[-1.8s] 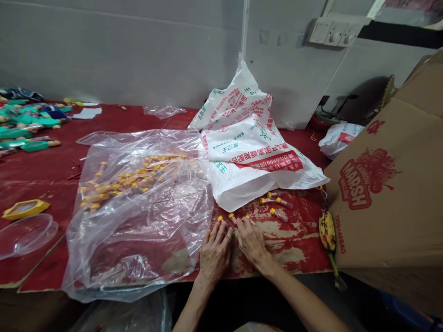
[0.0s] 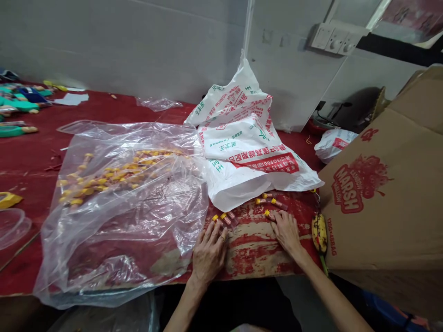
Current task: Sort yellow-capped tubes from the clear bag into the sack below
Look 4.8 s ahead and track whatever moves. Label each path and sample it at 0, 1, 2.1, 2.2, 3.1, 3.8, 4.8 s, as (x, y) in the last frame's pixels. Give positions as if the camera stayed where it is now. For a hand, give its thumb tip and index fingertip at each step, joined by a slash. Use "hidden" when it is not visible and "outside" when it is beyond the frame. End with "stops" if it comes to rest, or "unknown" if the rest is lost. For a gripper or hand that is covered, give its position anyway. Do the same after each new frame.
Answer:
yellow-capped tube: (271, 216) (251, 223) (249, 214) stops
yellow-capped tube: (279, 203) (279, 203) (279, 203) (279, 203) (276, 207) hidden (259, 208)
yellow-capped tube: (269, 196) (269, 196) (269, 196) (269, 196) (269, 196) (269, 196) (283, 236)
left hand: (224, 242)/(228, 228) (224, 242)/(228, 229) (224, 243)/(227, 230) (224, 243)/(227, 229) (225, 234)/(224, 225) (221, 234)/(222, 223) (210, 246)/(211, 230)
right hand: (275, 222)/(274, 215) (256, 228)/(251, 221) (275, 229)/(280, 236) (275, 229)/(279, 235) (277, 209)/(278, 206) (284, 238)/(287, 245) (282, 230)/(289, 237)

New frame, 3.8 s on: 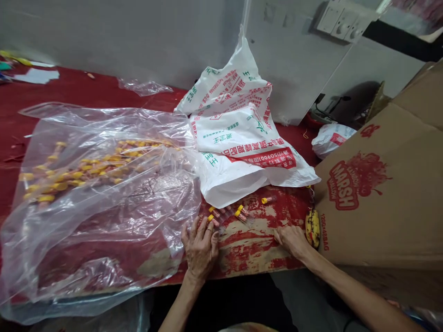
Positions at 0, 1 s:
yellow-capped tube: (267, 200) (280, 237)
left hand: (214, 233)/(216, 222) (203, 248)/(204, 231)

